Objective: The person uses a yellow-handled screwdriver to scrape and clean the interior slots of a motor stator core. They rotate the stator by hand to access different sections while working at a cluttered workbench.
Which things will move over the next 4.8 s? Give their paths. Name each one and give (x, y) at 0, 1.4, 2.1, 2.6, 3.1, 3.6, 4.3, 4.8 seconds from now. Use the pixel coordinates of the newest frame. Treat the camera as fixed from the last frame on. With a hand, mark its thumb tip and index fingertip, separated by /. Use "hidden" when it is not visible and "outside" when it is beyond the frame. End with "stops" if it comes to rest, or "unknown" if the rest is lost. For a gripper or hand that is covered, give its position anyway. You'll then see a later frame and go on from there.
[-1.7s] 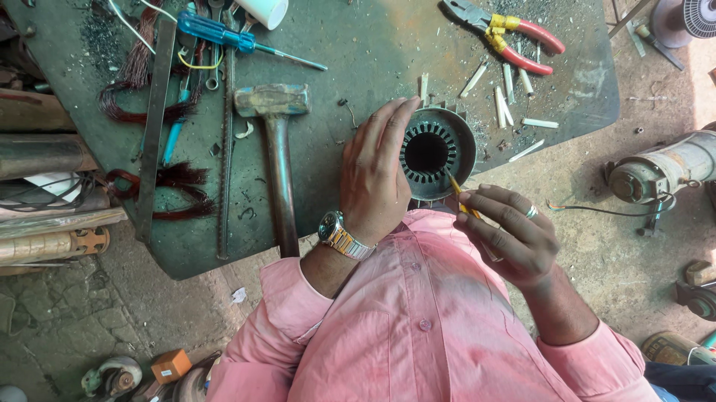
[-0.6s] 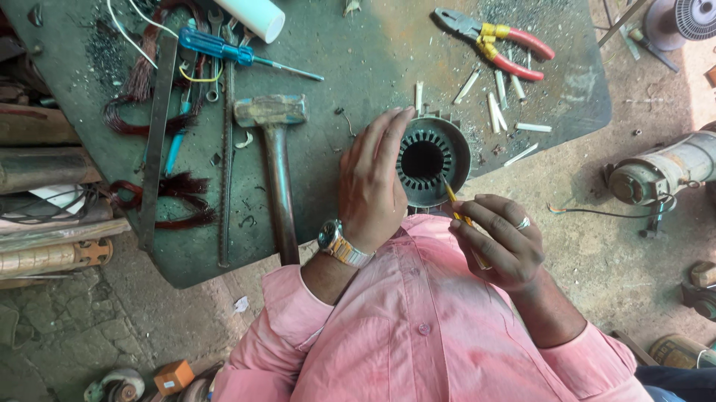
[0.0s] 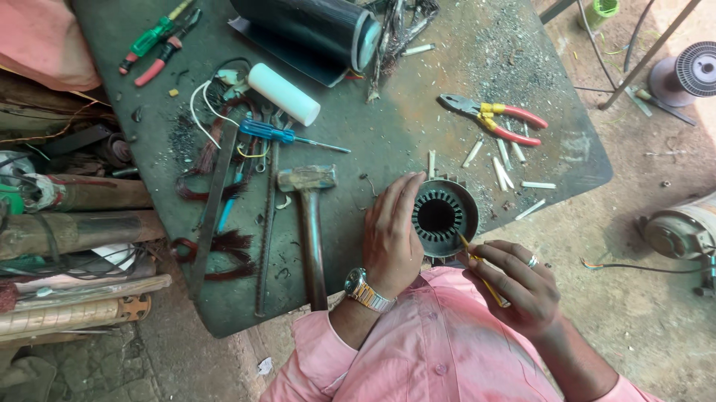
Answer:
yellow-handled screwdriver: (483, 275) (488, 277) (479, 272) (503, 268) (485, 269) (487, 270) (492, 266) (474, 255)
left hand: (407, 215)/(416, 170) (408, 217)/(417, 172) (409, 218)/(418, 174) (407, 216)/(415, 172) (406, 219)/(414, 173) (405, 216)/(414, 172) (415, 229)/(433, 198) (403, 224)/(418, 186)
right hand: (461, 266)/(470, 254) (465, 275)/(479, 262) (469, 282)/(471, 270) (490, 266)/(498, 255) (472, 276)/(476, 261) (477, 277)/(482, 266) (477, 265)/(480, 252) (476, 273)/(474, 262)

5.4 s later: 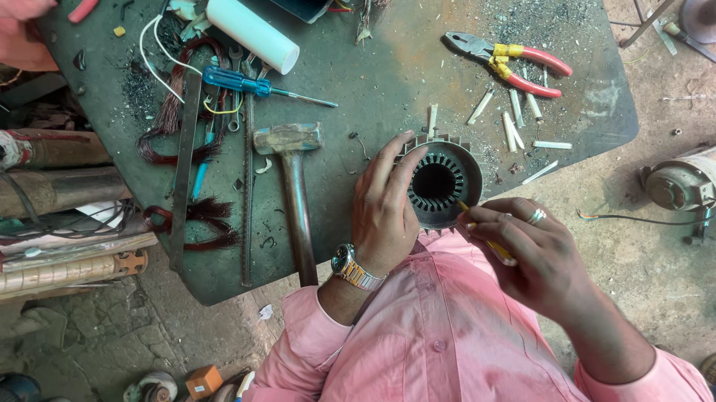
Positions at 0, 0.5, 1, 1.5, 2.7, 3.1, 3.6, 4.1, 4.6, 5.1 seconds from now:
finned motor stator core: (439, 183) (438, 179) (437, 175) (435, 170) (427, 159) (430, 164) (433, 174) (440, 172) (436, 172) (443, 170)
yellow-handled screwdriver: (488, 234) (494, 238) (492, 228) (487, 228) (494, 220) (505, 217) (490, 228) (470, 206) (538, 192) (521, 176)
left hand: (402, 186)/(419, 141) (402, 184)/(416, 139) (401, 180)/(417, 136) (401, 177)/(413, 134) (402, 175)/(413, 131) (402, 177)/(412, 134) (402, 183)/(414, 141) (401, 176)/(423, 136) (404, 174)/(423, 146) (402, 160)/(428, 125)
right hand: (471, 240)/(473, 231) (478, 237)/(489, 227) (476, 236)/(480, 221) (470, 221)/(482, 214) (473, 211)/(476, 199) (482, 216)/(487, 202) (472, 232)/(470, 212) (454, 211)/(463, 203) (517, 197)/(520, 184) (501, 173)/(508, 161)

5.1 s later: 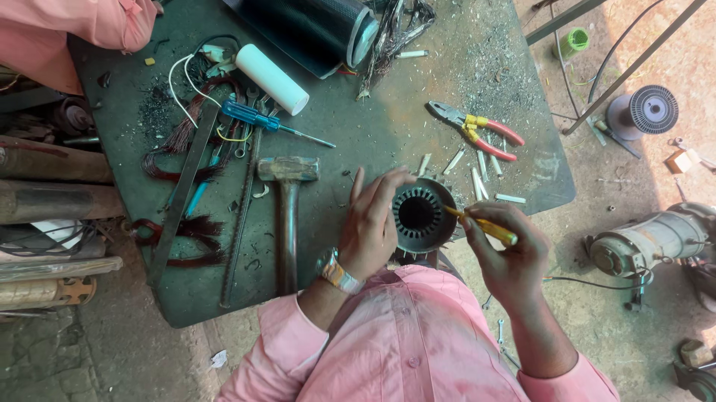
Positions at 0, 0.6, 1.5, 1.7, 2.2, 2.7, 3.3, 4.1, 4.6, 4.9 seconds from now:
yellow-handled screwdriver: (483, 224) (491, 235) (492, 238) (485, 238) (491, 240) (489, 226) (492, 254) (493, 218) (465, 222) (454, 226)
left hand: (384, 204)/(408, 176) (392, 183)/(418, 148) (408, 176)/(423, 161) (414, 168)/(419, 153) (410, 167)/(409, 150) (412, 173)/(411, 154) (405, 173)/(396, 145) (381, 200)/(360, 174) (376, 200)/(352, 168) (376, 205)/(356, 169)
right hand: (468, 221)/(473, 212) (467, 239)/(475, 231) (473, 228)/(481, 224) (464, 228)/(471, 223) (472, 237)/(484, 228) (469, 225)/(471, 218) (478, 259)/(479, 244) (477, 226)/(483, 212) (453, 230)/(467, 212) (447, 237)/(444, 216)

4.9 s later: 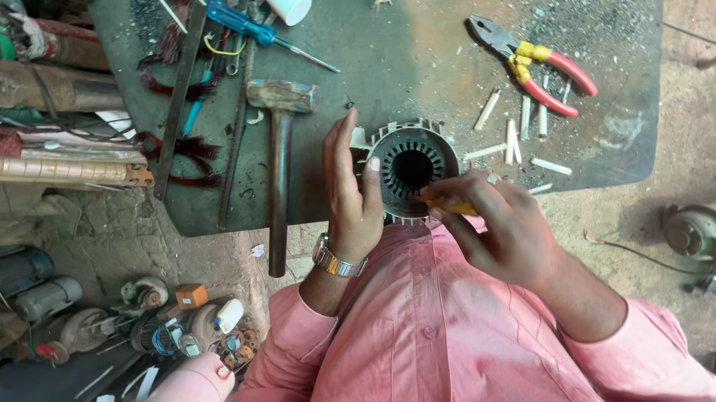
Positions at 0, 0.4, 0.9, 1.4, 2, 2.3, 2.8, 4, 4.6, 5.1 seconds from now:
finned motor stator core: (413, 171) (416, 177) (412, 177) (412, 174) (410, 176) (407, 180) (407, 177) (379, 169) (391, 168) (393, 169)
yellow-handled screwdriver: (451, 205) (472, 201) (446, 226) (430, 223) (425, 236) (438, 240) (431, 218) (405, 156) (446, 155) (430, 148)
left hand: (370, 160)/(349, 114) (373, 164)/(351, 117) (370, 162)/(346, 116) (369, 162)/(349, 117) (368, 164)/(348, 121) (367, 165)/(348, 124) (367, 163)/(350, 123) (360, 152)/(329, 114) stops
right hand: (440, 216)/(439, 193) (454, 205)/(474, 198) (429, 231)/(437, 224) (441, 244)/(437, 234) (430, 254)/(423, 242) (436, 253)/(437, 247) (437, 235)/(437, 236) (396, 150)/(400, 137) (433, 158)/(454, 129) (409, 184)/(387, 164)

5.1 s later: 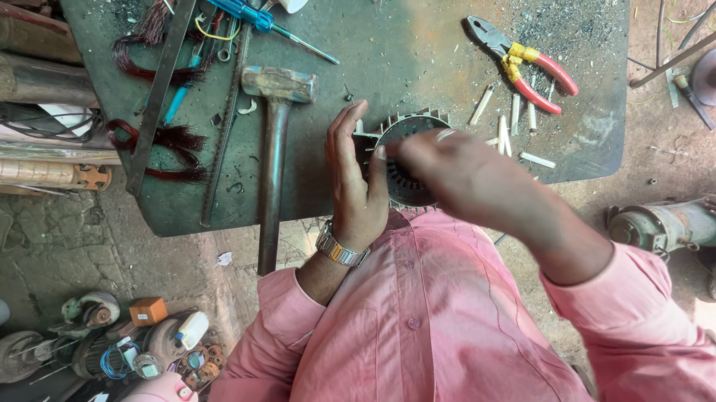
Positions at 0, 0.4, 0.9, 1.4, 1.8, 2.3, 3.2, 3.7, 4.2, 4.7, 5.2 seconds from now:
yellow-handled screwdriver: (459, 137) (447, 132) (514, 162) (499, 176) (491, 182) (505, 165) (505, 117) (483, 114) (479, 130) (495, 146) (479, 142)
left hand: (379, 146)/(358, 103) (375, 145)/(355, 102) (389, 149)/(382, 114) (390, 137)/(397, 101) stops
right hand: (423, 177)/(405, 156) (433, 150)/(443, 111) (494, 158)/(530, 145) (482, 172)/(504, 167) (488, 181)/(489, 185) (488, 162)/(524, 151) (492, 109)/(517, 99) (473, 107)/(497, 99) (468, 126)/(494, 115) (487, 139)/(510, 135) (478, 138)/(499, 135)

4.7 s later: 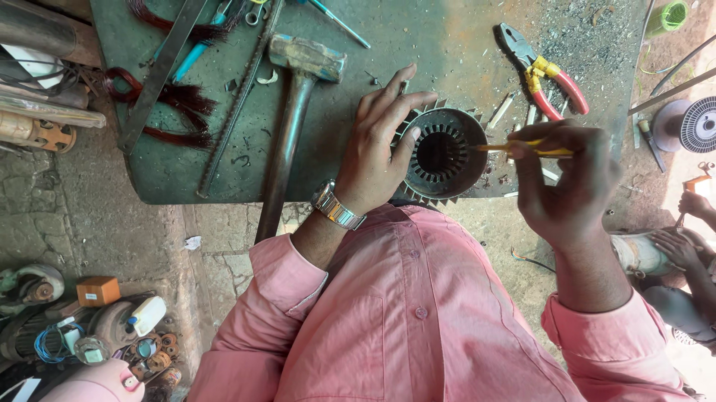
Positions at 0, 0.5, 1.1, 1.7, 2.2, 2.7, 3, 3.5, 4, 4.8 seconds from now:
yellow-handled screwdriver: (526, 148) (508, 144) (507, 143) (503, 146) (502, 165) (527, 161) (514, 143) (508, 90) (528, 147) (473, 176)
left hand: (412, 132)/(429, 98) (412, 132)/(430, 94) (414, 132)/(432, 96) (414, 134)/(431, 97) (414, 132)/(430, 97) (414, 132)/(427, 95) (413, 133)/(429, 96) (412, 133)/(429, 94) (406, 114)/(414, 81) (406, 151)/(391, 104)
right hand: (518, 141)/(545, 139) (505, 140)/(531, 138) (509, 148)/(522, 144) (507, 155)/(513, 150) (494, 171)/(510, 161) (508, 159)/(533, 150) (496, 141)/(522, 131) (501, 81)/(515, 63) (508, 139)/(539, 124) (464, 177)/(475, 171)

